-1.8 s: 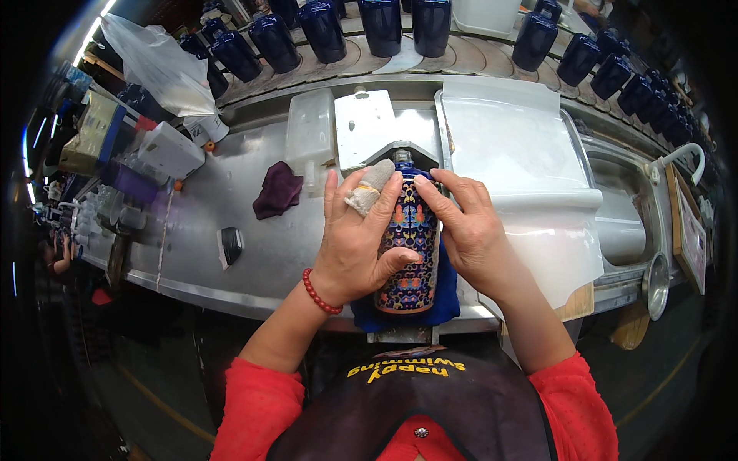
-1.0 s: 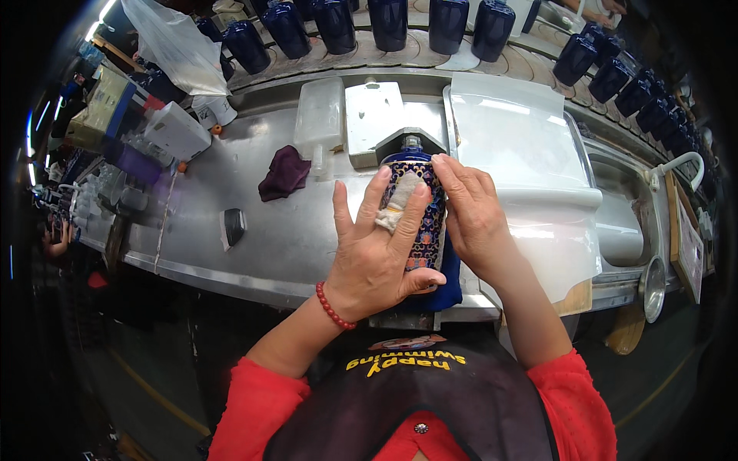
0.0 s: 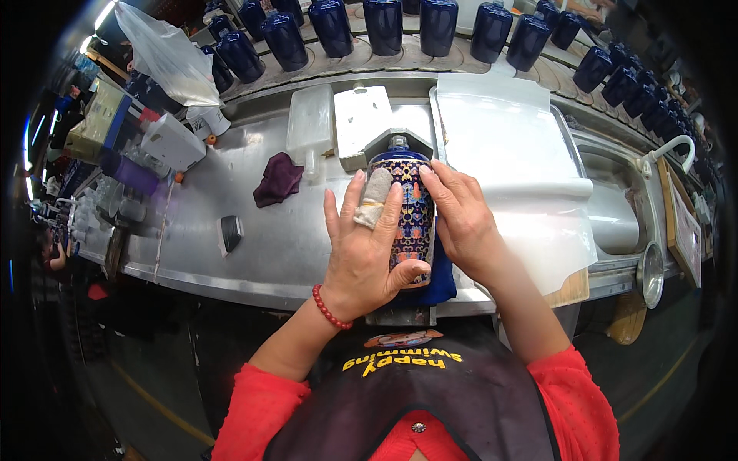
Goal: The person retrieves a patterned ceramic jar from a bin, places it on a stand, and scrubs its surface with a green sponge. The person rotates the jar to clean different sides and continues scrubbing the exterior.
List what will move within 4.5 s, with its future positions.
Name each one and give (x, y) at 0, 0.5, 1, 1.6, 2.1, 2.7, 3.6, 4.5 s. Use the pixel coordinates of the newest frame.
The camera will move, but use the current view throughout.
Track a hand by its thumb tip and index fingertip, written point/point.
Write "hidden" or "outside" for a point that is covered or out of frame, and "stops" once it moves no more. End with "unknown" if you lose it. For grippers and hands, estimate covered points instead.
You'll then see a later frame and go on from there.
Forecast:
blue patterned ceramic bottle: (401, 216) (406, 217) (408, 215) (391, 195) (389, 202) (409, 211) (400, 223) (383, 218)
green scraper pad: hidden hidden hidden hidden hidden (422, 200) (435, 219) (420, 213)
left hand: (433, 271)/(395, 187) (442, 266)/(394, 179) (449, 252)/(399, 170) (417, 219)/(390, 151) (384, 264)/(347, 202) (399, 268)/(374, 206) (376, 250)/(357, 172) (385, 289)/(341, 229)
right hand: (447, 210)/(425, 170) (448, 219)/(429, 178) (443, 221)/(430, 178) (401, 202)/(407, 157) (408, 195)/(411, 175) (426, 203)/(429, 181) (432, 217)/(428, 199) (415, 208)/(411, 189)

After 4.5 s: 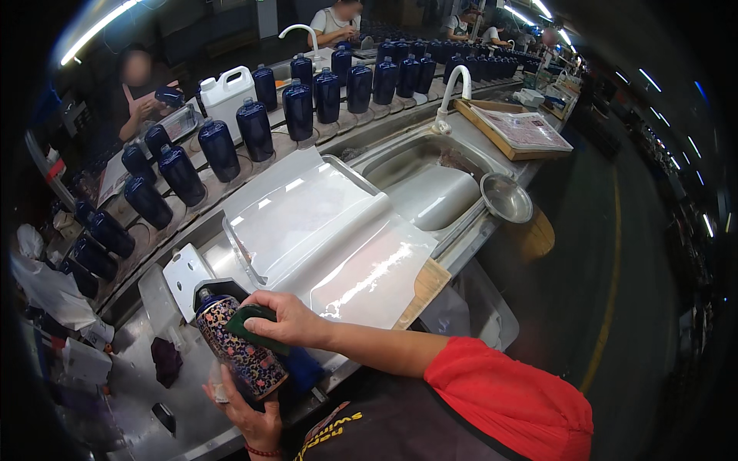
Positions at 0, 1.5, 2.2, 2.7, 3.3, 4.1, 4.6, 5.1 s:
green scraper pad: (256, 326) (234, 292) (234, 347) (220, 290) (225, 316) (250, 366) (235, 314) (259, 284)
left hand: (279, 392)/(221, 368) (224, 363)/(190, 320) (281, 384)/(225, 358) (278, 381)/(220, 355) (288, 382)/(217, 354) (287, 384)/(221, 355) (289, 384)/(223, 356) (240, 353)/(200, 307)
right hand: (247, 325)/(240, 313) (240, 312)/(227, 301) (235, 336)/(217, 331) (227, 308)/(212, 302) (233, 313)/(222, 309) (259, 361)/(244, 354) (229, 303)/(226, 290) (247, 279)/(251, 276)

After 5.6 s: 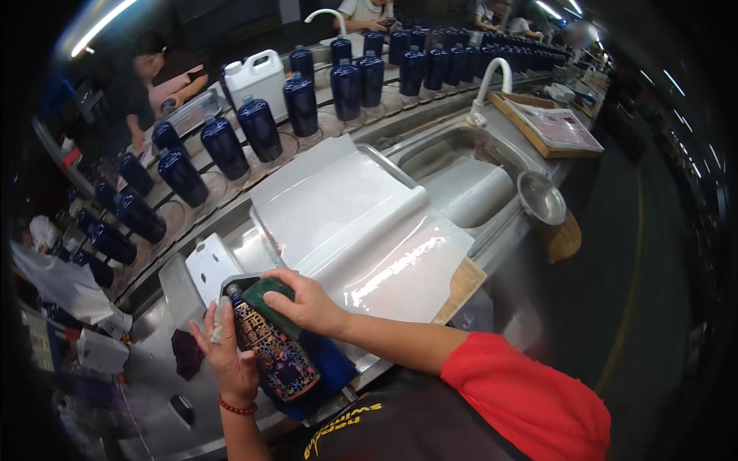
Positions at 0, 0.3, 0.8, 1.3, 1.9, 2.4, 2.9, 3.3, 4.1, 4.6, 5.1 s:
green scraper pad: (272, 304) (269, 303) (278, 278) (287, 275) (273, 300) (271, 285) hidden hidden (271, 293) (270, 291) (280, 288)
left hand: (254, 353)/(227, 304) (239, 359)/(217, 316) (313, 388)/(249, 362) (315, 383)/(263, 354) (318, 381)/(255, 351) (323, 383)/(246, 353) (312, 395)/(247, 351) (279, 359)/(239, 314) unknown
right hand: (269, 297)/(264, 278) (267, 296)/(264, 279) (268, 273)/(267, 256) (272, 272)/(266, 250) (266, 284)/(258, 265) (264, 283)/(259, 265) (295, 291)/(257, 285) (294, 308)/(254, 303) (285, 307)/(248, 301) (289, 304)/(249, 299) (281, 293)/(260, 274)

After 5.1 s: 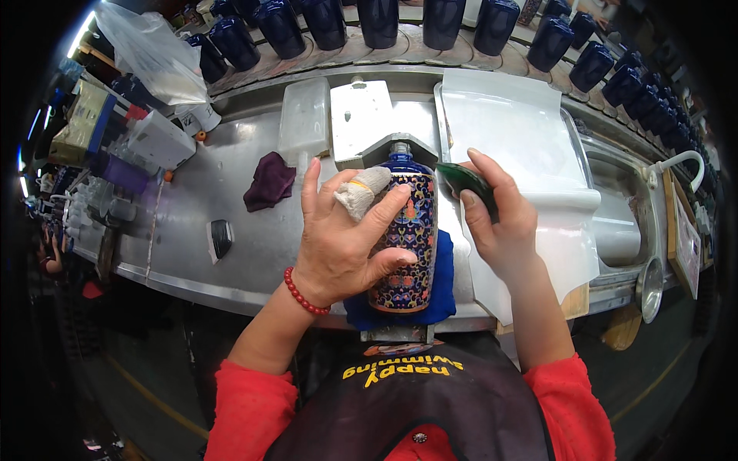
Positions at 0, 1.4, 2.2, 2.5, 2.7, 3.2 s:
green scraper pad: (467, 188) (461, 211) (464, 212) (463, 208) (462, 206) (418, 211)
left hand: (419, 260)/(404, 189) (400, 252)/(392, 183) (407, 269)/(387, 185) (421, 285)/(398, 188) (411, 292)/(382, 190) (401, 324)/(359, 234)
right hand: (461, 193)/(457, 157) (465, 197)/(467, 184) (464, 202)/(466, 184) unknown

